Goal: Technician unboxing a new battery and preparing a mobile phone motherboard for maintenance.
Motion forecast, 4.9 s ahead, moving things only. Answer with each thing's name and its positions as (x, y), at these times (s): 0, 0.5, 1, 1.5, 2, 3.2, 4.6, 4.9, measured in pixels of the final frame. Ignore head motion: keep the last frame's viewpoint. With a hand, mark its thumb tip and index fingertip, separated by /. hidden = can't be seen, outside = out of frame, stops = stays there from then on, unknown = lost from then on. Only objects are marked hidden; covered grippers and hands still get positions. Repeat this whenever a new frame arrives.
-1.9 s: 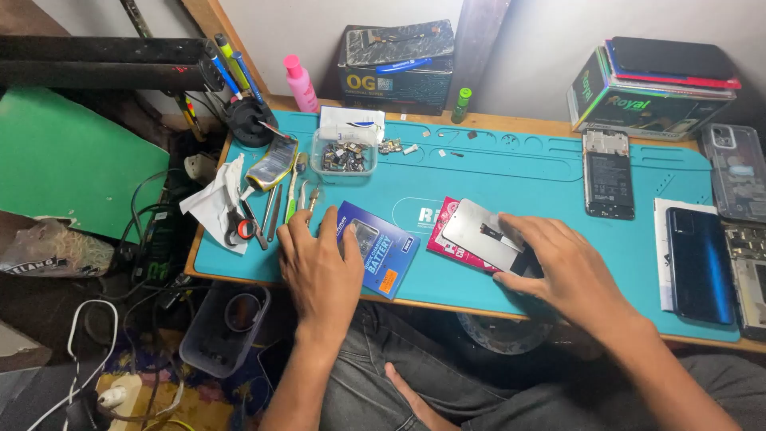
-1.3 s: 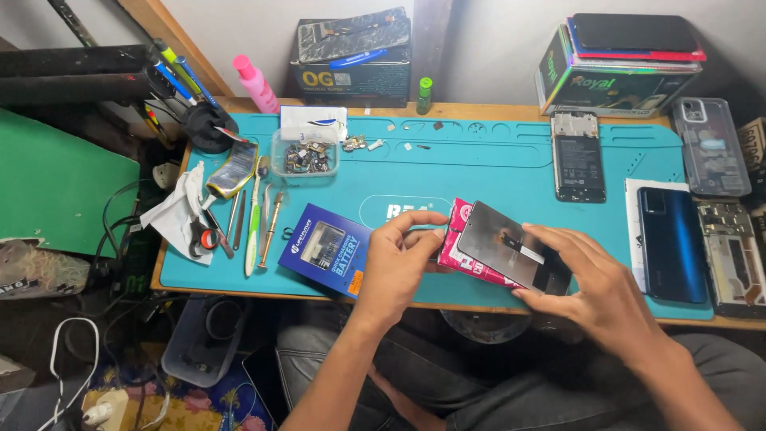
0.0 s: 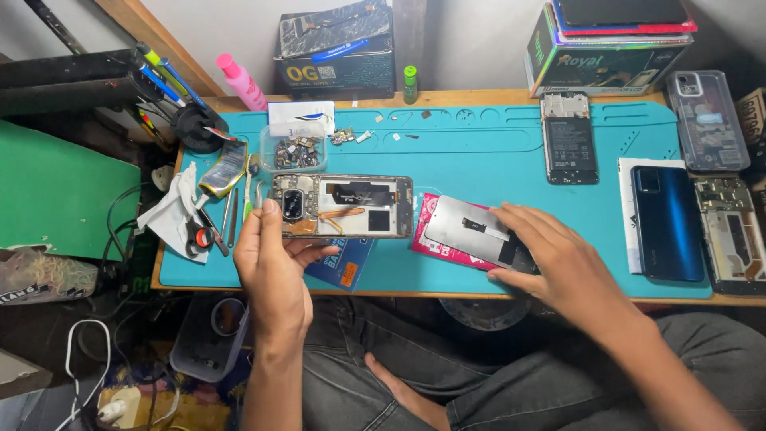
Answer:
phone screen panel: (476, 233) (485, 239) (612, 233) (614, 232) (561, 229) (530, 210) stops
open phone chassis with motherboard: (342, 207) (364, 217) (486, 240) (496, 246) (451, 247) (434, 236) (450, 225) (451, 232)
pink LCD box: (449, 243) (449, 243) (449, 243) (449, 243) (475, 232) (412, 231) (398, 219) (398, 219)
left hand: (268, 205)/(289, 205) (290, 212)/(313, 218) (424, 215)/(441, 228) (466, 293)/(478, 199) (413, 276)/(449, 215) (422, 292)/(415, 269) (440, 262)/(429, 236) (433, 254)/(431, 228)
right hand: (494, 279)/(495, 209) (511, 283)/(507, 221) (622, 279)/(631, 229) (622, 286)/(645, 224) (569, 278)/(593, 208) (447, 277)/(460, 215) (447, 271)/(470, 203) (469, 258)/(472, 211)

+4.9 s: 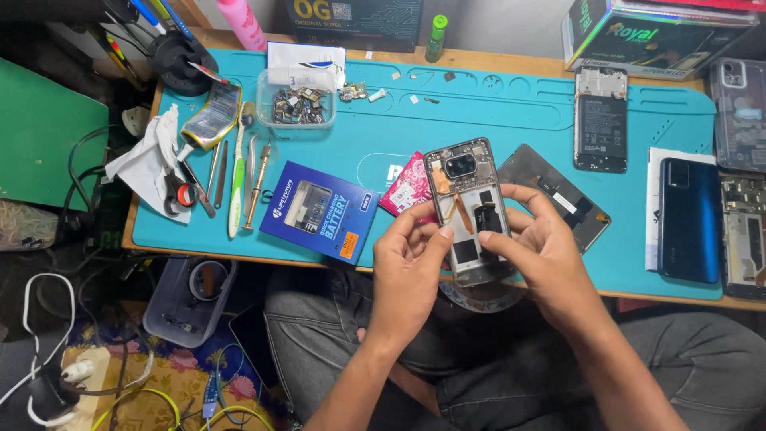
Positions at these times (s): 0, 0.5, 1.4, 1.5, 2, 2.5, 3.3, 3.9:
blue battery box: (320, 213) (320, 213) (320, 213) (320, 213) (320, 213) (316, 211) (431, 281) (548, 273)
open phone chassis with motherboard: (472, 212) (478, 229) (488, 231) (488, 232) (476, 225) (446, 197) (448, 189) (448, 189)
left hand: (448, 236)/(448, 205) (449, 244)/(450, 211) (460, 250)/(461, 214) (461, 247)/(461, 214) (448, 243)/(447, 216) (365, 253)/(289, 195) (410, 394)/(376, 330) (587, 344)/(590, 245)
right hand: (488, 242)/(494, 190) (504, 215)/(495, 186) (520, 210)/(507, 193) (514, 205)/(507, 189) (461, 214)/(473, 172) (421, 207)/(450, 155) (442, 344)/(453, 222) (616, 290)/(583, 268)

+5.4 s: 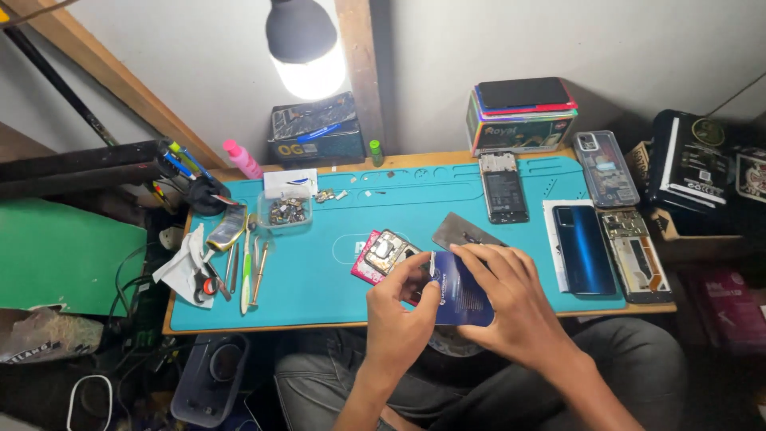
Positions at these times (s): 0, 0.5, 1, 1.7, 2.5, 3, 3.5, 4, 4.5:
blue battery box: (461, 289) (435, 287) (454, 283) (448, 264) (441, 274) (449, 273) (454, 281) (452, 293) (451, 275)
left hand: (432, 289)/(432, 258) (413, 278)/(414, 267) (426, 274)/(426, 255) (430, 262)/(419, 256) (392, 270)/(393, 274) (425, 267)/(418, 266) (419, 275)/(421, 280) (416, 284)/(419, 287) (435, 281)/(415, 259)
right hand: (463, 324)/(453, 248) (448, 326)/(425, 250) (463, 318)/(444, 244) (456, 298)/(444, 228) (451, 314)/(429, 238) (458, 312)/(440, 238) (466, 318)/(441, 245) (465, 338)/(433, 256) (462, 319)/(442, 237)

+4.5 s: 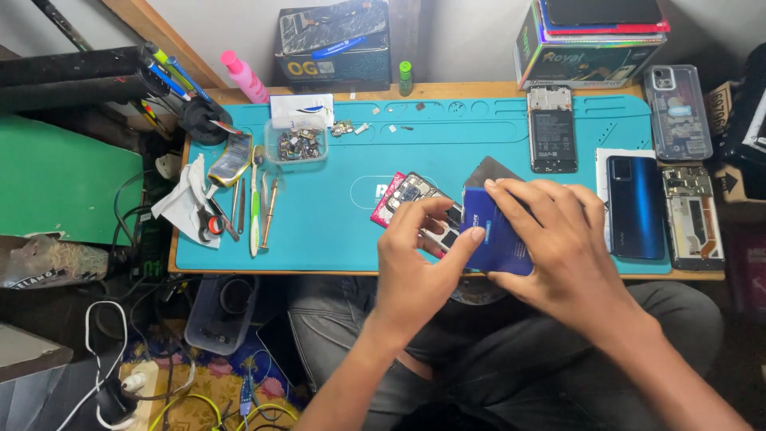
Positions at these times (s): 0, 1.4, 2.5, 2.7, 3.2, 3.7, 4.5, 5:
blue battery box: (496, 230) (560, 253) (508, 252) (509, 253) (504, 264) (499, 268) (446, 256) (421, 253)
left hand: (476, 236)/(454, 207) (429, 227)/(442, 216) (476, 257)/(468, 230) (462, 264)/(469, 232) (468, 270)/(463, 227) (458, 261)/(460, 233) (403, 261)/(402, 266) (352, 255)/(352, 249)
right hand: (498, 277)/(490, 184) (636, 219)/(503, 211) (502, 296)/(501, 206) (504, 300)/(500, 210) (506, 308)/(494, 221) (500, 318)/(485, 228) (459, 304)/(444, 217) (424, 296)/(409, 210)

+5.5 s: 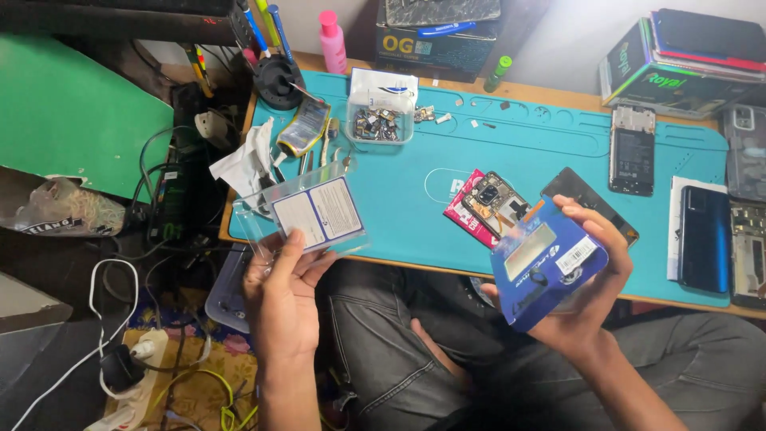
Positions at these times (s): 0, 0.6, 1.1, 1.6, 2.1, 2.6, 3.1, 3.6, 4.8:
blue battery box: (547, 263) (373, 193) (375, 187) (375, 187) (390, 214) (377, 197) stops
clear plastic tray with card: (305, 218) (291, 218) (446, 233) (442, 228) (498, 211) (466, 238) (477, 258) (472, 244) (481, 215)
new black phone battery: hidden hidden (442, 220) (436, 223) (498, 203) (466, 230) (471, 245) (465, 236) (322, 255)
clear plastic battery sleeve: hidden hidden (446, 223) (441, 226) (501, 205) (471, 232) (475, 248) (466, 240) (327, 252)
left hand: (294, 240)/(294, 232) (277, 246)/(275, 231) (448, 290)/(444, 239) (447, 273)/(439, 195) (406, 244)/(381, 182) (473, 244)/(472, 189) (482, 264)/(462, 213) (483, 233)/(478, 215) (294, 251)/(300, 237)
right hand: (490, 289)/(584, 225) (346, 200)/(397, 140) (495, 181)/(427, 182) (478, 178)/(416, 186) (537, 175)/(490, 160) (504, 190)/(446, 189) (509, 197)/(448, 199) (501, 195)/(453, 213) (508, 196)/(481, 193)

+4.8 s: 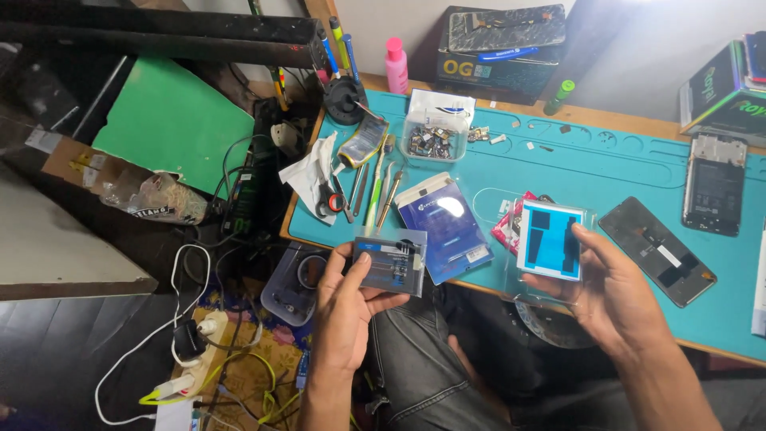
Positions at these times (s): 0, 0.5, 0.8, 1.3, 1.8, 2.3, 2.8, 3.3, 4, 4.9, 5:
clear plastic tray with card: (549, 247) (542, 266) (537, 280) (556, 286) (550, 313) (556, 319) (567, 322) (583, 337) (720, 294) (731, 298) (717, 293)
new black phone battery: (388, 266) (425, 274) (495, 270) (529, 293) (546, 269) (554, 274) (556, 280) (562, 297) (583, 206) (616, 171) (677, 175)
clear plastic battery sleeve: (393, 263) (430, 270) (495, 272) (518, 286) (525, 270) (532, 276) (536, 283) (550, 299) (718, 254) (739, 253) (713, 245)
left hand: (364, 259)/(370, 247) (418, 282)/(413, 258) (502, 288)/(483, 265) (521, 278)/(519, 259) (477, 264)/(485, 258) (468, 271)/(475, 262) (490, 281)/(482, 273) (526, 294)/(535, 286) (572, 204)/(560, 180) (605, 165)/(582, 144) (664, 150)/(645, 137)
right hand: (581, 231)/(551, 224) (564, 260)/(570, 215) (550, 274)/(523, 274) (547, 294)/(546, 306) (577, 280)/(578, 312) (587, 285)/(556, 276) (587, 288)/(584, 315) (591, 306)/(594, 333) outside/(755, 298) outside (763, 308)/(745, 300)

